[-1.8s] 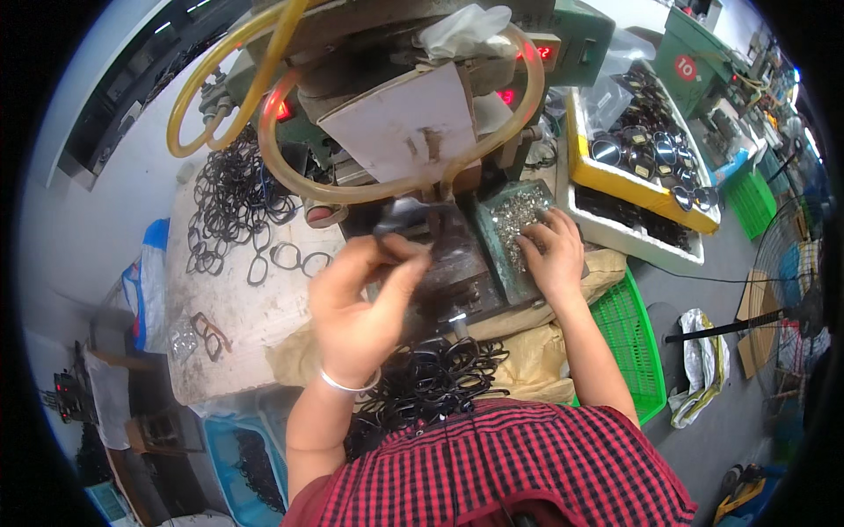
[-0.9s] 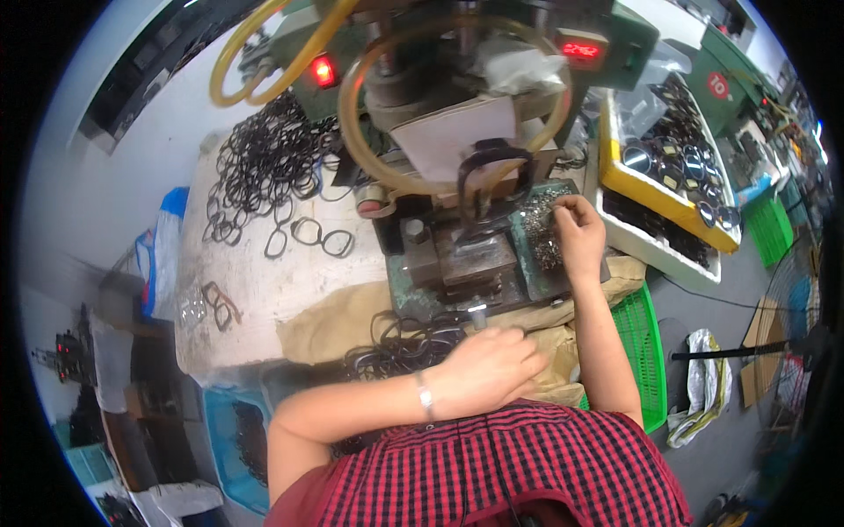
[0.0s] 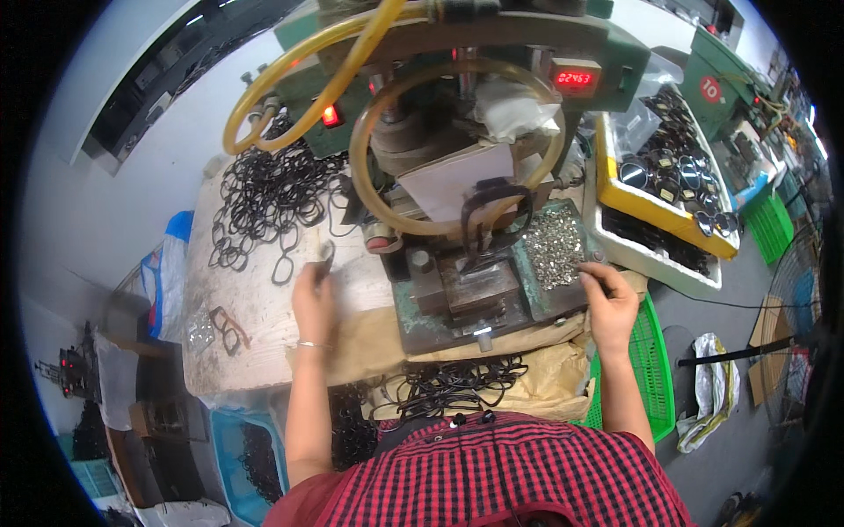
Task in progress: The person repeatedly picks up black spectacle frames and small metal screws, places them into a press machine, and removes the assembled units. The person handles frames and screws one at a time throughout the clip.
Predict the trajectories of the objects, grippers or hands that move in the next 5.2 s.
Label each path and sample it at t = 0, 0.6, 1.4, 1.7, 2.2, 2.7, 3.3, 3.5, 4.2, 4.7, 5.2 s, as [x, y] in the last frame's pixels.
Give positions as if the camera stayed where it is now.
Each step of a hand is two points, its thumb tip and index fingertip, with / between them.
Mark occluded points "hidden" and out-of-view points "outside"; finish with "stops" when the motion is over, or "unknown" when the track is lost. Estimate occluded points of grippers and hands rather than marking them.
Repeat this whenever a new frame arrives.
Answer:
black spectacle frame: [323, 261] [331, 254] [490, 219] [499, 220] [499, 220] [499, 220] hidden hidden hidden hidden hidden
black spectacle frame: [286, 254] [286, 254] [286, 254] [286, 254] [292, 253] [342, 262] [296, 286] [462, 243] [483, 229] stops
bunch of black spectacle frames: hidden hidden hidden hidden hidden hidden hidden hidden hidden [303, 167] [301, 261]
left hand: [328, 277]/[325, 273] [310, 256]/[306, 256] [476, 257]/[462, 247] [387, 315]/[378, 297] [268, 248]/[288, 255] [333, 252]/[336, 246] [288, 295]/[273, 279] [450, 288]/[434, 260] [472, 293]/[455, 264] [323, 158]/[312, 158] [329, 251]/[323, 248]
right hand: [580, 276]/[580, 266] [488, 251]/[496, 214] [535, 241]/[540, 235] [551, 248]/[554, 240] [572, 253]/[574, 245] [513, 250]/[513, 223] [489, 266]/[495, 226] [546, 252]/[549, 234] [548, 246]/[550, 230] [566, 245]/[575, 238] [571, 273]/[570, 264]

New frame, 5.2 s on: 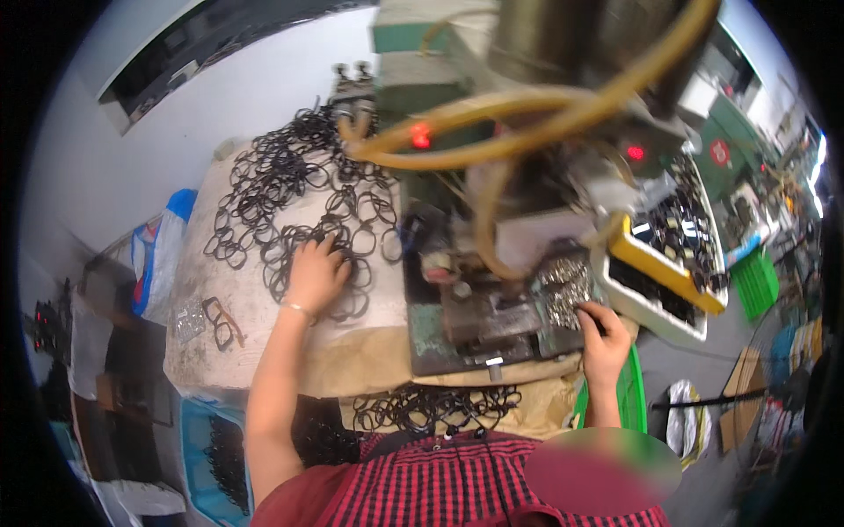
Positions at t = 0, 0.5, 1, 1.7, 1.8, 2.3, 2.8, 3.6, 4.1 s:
bunch of black spectacle frames: [314, 267] [325, 281] stops
black spectacle frame: hidden [277, 180] [543, 293] [545, 269] [545, 269] [545, 269] [545, 269] hidden hidden
black spectacle frame: hidden hidden hidden hidden hidden [314, 247] [318, 245] [515, 284] [538, 261]
left hand: [344, 261]/[336, 257] [274, 188]/[271, 196] [509, 326]/[505, 305] [417, 339]/[408, 319] [319, 309]/[311, 299] [316, 268]/[306, 265] [320, 256]/[314, 255] [503, 320]/[499, 303] [526, 296]/[519, 282]
right hand: [581, 315]/[581, 307] [522, 290]/[533, 257] [549, 292]/[556, 274] [584, 294]/[581, 290] [587, 296]/[583, 293] [580, 290]/[580, 281] [551, 299]/[551, 282] [557, 297]/[563, 278] [542, 276]/[546, 268]

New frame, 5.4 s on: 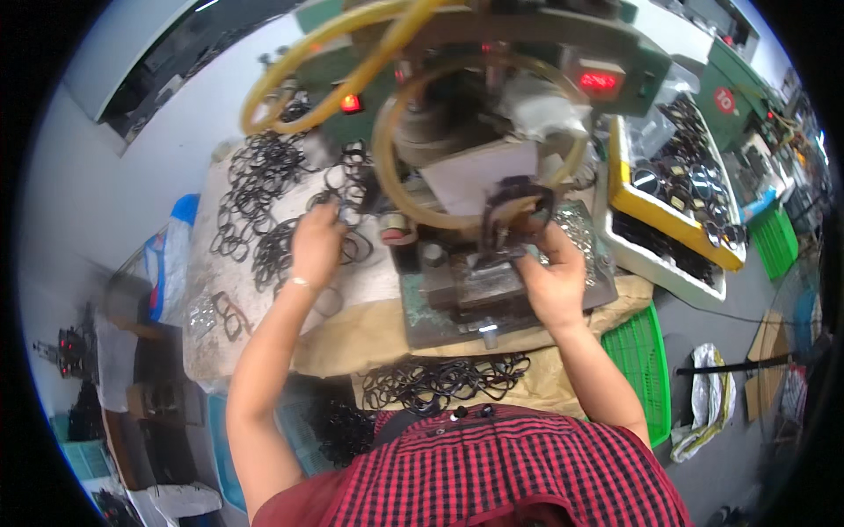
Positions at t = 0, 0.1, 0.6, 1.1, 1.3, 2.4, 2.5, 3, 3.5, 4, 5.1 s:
black spectacle frame: [334, 207] [331, 215] [422, 249] [519, 212] [508, 223] [508, 223] [508, 223] [508, 223] hidden hidden hidden
black spectacle frame: hidden hidden hidden hidden hidden [280, 245] [287, 243] [302, 268] [509, 219] [505, 229] [505, 229]
left hand: [342, 230]/[341, 219] [328, 225]/[326, 221] [399, 297]/[378, 270] [501, 258]/[489, 250] [458, 306]/[451, 289] [277, 250]/[275, 240] [284, 248]/[284, 235] [293, 273]/[278, 253] [492, 258]/[478, 243] [426, 328]/[414, 311] [346, 262]/[329, 240]
right hand: [518, 249]/[519, 227] [511, 250]/[514, 222] [515, 264]/[518, 232] [568, 256]/[569, 248] [576, 248]/[575, 237] [551, 262]/[548, 248] [524, 254]/[522, 232] [494, 261]/[507, 214] [557, 258]/[563, 248] [574, 248]/[578, 243] [523, 251]/[522, 226]

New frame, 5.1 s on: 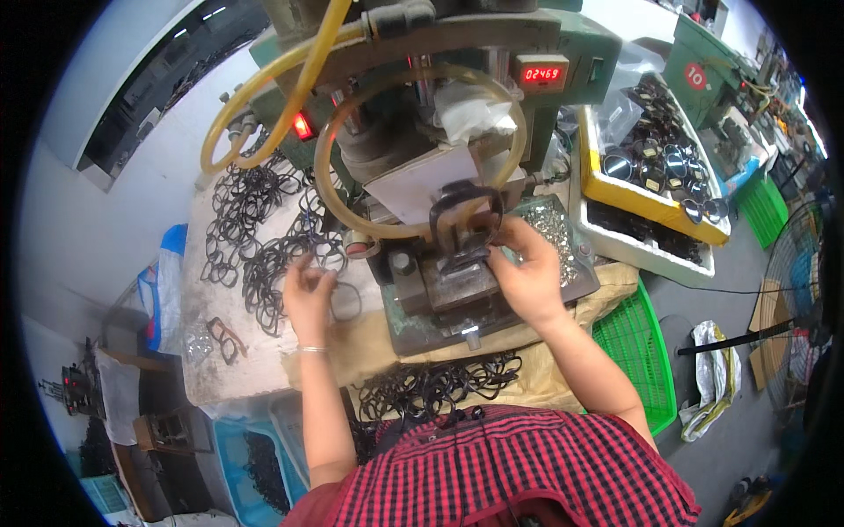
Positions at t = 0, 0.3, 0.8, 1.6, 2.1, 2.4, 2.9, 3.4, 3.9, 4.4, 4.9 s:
black spectacle frame: [320, 283] [328, 295] [371, 293] [472, 226] [472, 226] [472, 226] [472, 226] hidden hidden hidden hidden
black spectacle frame: hidden hidden hidden hidden hidden [262, 269] [280, 264] [352, 295] [465, 223] stops
left hand: [331, 278]/[312, 258] [320, 274]/[316, 269] [364, 309]/[349, 302] [410, 293]/[401, 281] [257, 256]/[254, 254] [254, 247]/[257, 255] [262, 249]/[267, 251] [325, 305]/[315, 292] [456, 258]/[444, 251] [266, 322]/[258, 312] [286, 309]/[281, 321]
right hand: [494, 251]/[491, 227] [478, 252]/[486, 212] [525, 262]/[534, 243] [559, 236]/[560, 230] [535, 240]/[535, 228] [556, 262]/[556, 253] [486, 254]/[487, 230] [477, 279]/[477, 235] [544, 262]/[548, 253] [541, 251]/[542, 244] [543, 239]/[544, 229]

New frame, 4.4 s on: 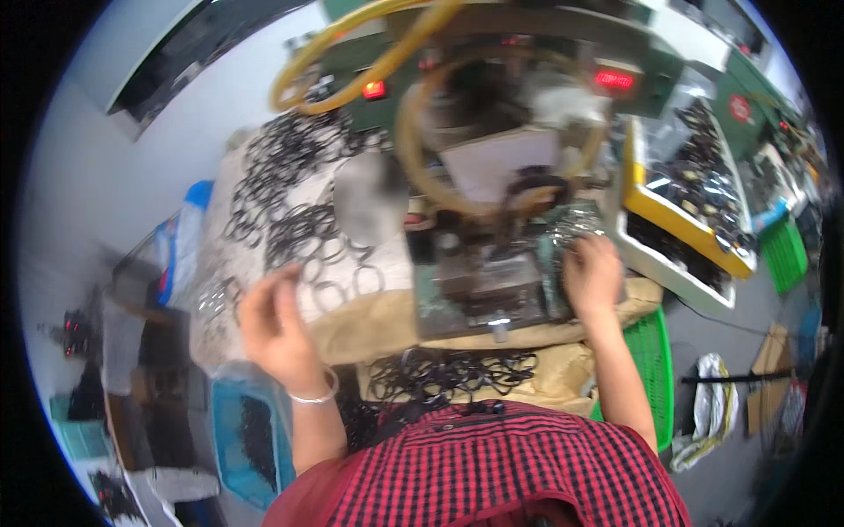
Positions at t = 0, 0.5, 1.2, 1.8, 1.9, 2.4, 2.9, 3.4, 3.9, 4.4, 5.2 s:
black spectacle frame: [326, 289] [320, 289] [354, 249] [524, 219] [526, 204] [530, 211] [530, 211] [530, 211] [530, 211] hidden hidden
black spectacle frame: hidden [366, 263] [366, 263] [366, 263] [366, 263] [367, 258] [368, 254] [371, 247] [322, 248] [500, 205] [538, 215]
left hand: [294, 284]/[286, 272] [308, 275]/[301, 286] [353, 244]/[348, 243] [500, 257]/[491, 242] [505, 245]/[496, 233] [404, 271]/[393, 254] [353, 277]/[360, 271] [365, 270]/[370, 264] [330, 247]/[327, 242] [492, 261]/[481, 233] [329, 213]/[325, 206]
right hand: [577, 253]/[579, 247] [582, 242]/[584, 233] [527, 247]/[534, 217] [567, 255]/[573, 239] [573, 259]/[577, 245] [586, 239]/[586, 231] [580, 239]/[580, 228] [547, 253]/[544, 234] [503, 246]/[514, 208] [575, 254]/[579, 244] [591, 262]/[591, 250]

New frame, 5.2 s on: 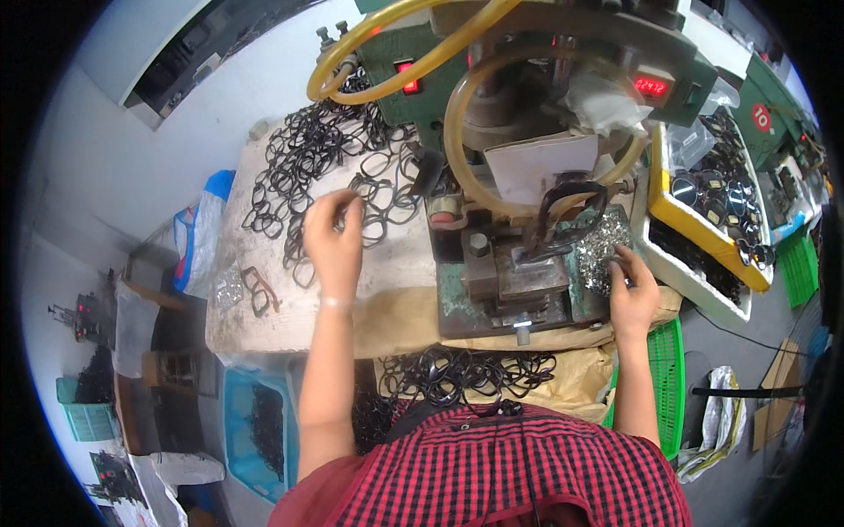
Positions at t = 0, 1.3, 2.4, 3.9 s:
black spectacle frame: hidden [361, 246] [371, 247] [532, 209]
left hand: [358, 205]/[354, 198] [351, 256]/[339, 212] [382, 245]/[374, 230] [539, 247]/[529, 236]
right hand: [616, 267]/[616, 255] [554, 240]/[555, 222] [533, 249]/[551, 219] [592, 237]/[596, 229]

